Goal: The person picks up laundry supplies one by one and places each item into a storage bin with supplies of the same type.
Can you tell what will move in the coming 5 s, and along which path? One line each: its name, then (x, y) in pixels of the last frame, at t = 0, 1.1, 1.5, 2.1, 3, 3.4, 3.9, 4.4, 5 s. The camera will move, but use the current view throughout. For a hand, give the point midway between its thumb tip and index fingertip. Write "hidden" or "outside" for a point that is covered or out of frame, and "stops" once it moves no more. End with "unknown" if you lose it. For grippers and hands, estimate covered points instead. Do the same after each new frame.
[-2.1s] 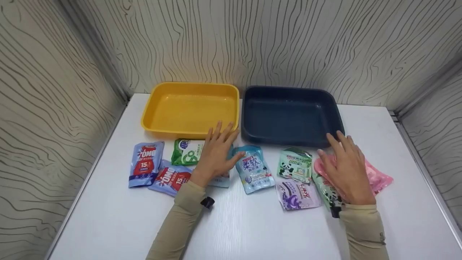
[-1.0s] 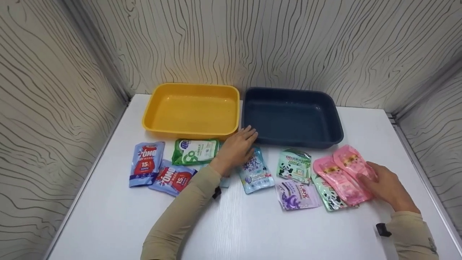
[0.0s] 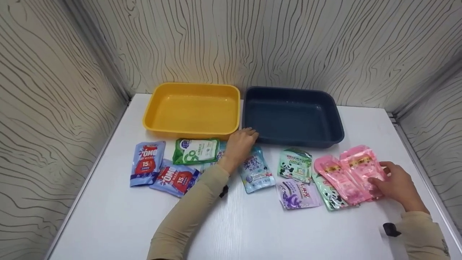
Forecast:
pink detergent pouch: (365, 170) (368, 152) (359, 142) (332, 123) (293, 113) (279, 116) (264, 117) (259, 118) (258, 120)
right hand: (380, 178) (383, 158) (375, 148) (348, 129) (308, 119) (294, 124) (277, 125) (272, 126) (270, 130)

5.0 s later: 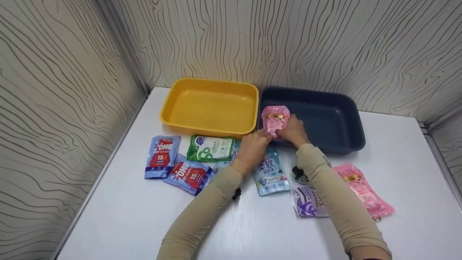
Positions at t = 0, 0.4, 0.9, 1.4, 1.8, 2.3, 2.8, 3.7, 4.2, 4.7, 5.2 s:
pink detergent pouch: (362, 188) (362, 188) (362, 188) (362, 188) (362, 188) (362, 188) (362, 188) (361, 194) (363, 198) (366, 194) (370, 181)
right hand: (288, 132) (286, 138) (291, 137) (302, 130) (322, 141) (351, 162) (362, 175) (371, 193) (371, 196) (373, 195) (377, 185)

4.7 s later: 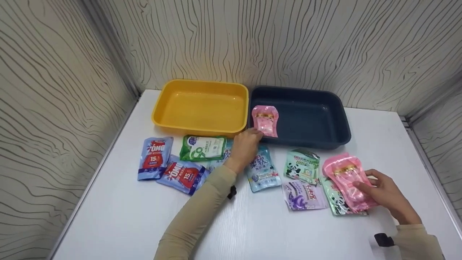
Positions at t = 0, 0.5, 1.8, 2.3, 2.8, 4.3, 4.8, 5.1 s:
pink detergent pouch: (349, 181) (352, 168) (338, 141) (331, 132) (322, 124) (288, 118) stops
right hand: (360, 186) (363, 176) (347, 149) (341, 140) (332, 132) (299, 124) (300, 126) (297, 128)

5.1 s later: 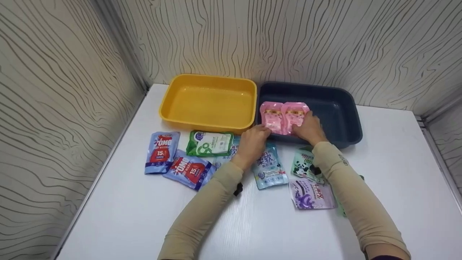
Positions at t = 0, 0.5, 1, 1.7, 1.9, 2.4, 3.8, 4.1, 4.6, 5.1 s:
green panda detergent pouch: (341, 206) (341, 206) (341, 206) (341, 206) (341, 206) (341, 206) (360, 201) (363, 196) (364, 185) (359, 169)
right hand: (306, 126) (302, 130) (310, 124) (339, 146) (343, 153) (345, 178) (372, 199) (378, 194) (376, 184) (376, 169)

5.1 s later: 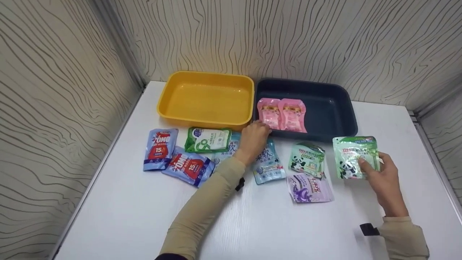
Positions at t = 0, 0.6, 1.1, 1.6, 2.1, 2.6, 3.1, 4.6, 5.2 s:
green panda detergent pouch: (356, 157) (347, 136) (340, 125) (334, 116) (326, 113) (319, 114) (315, 117) (311, 120) (312, 121)
right hand: (371, 162) (361, 146) (356, 134) (349, 124) (342, 119) (334, 118) (330, 121) (325, 125) (318, 157)

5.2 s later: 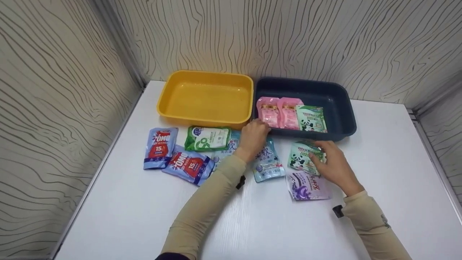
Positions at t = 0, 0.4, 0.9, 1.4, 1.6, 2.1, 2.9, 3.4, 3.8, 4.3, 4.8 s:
green panda detergent pouch: (306, 158) (307, 157) (307, 156) (309, 156) (311, 156) (314, 155) (317, 154) (323, 144) (328, 132) (331, 121) (329, 116)
right hand: (317, 155) (318, 161) (321, 160) (323, 161) (326, 161) (328, 162) (333, 158) (338, 147) (344, 136) (347, 123) (345, 118)

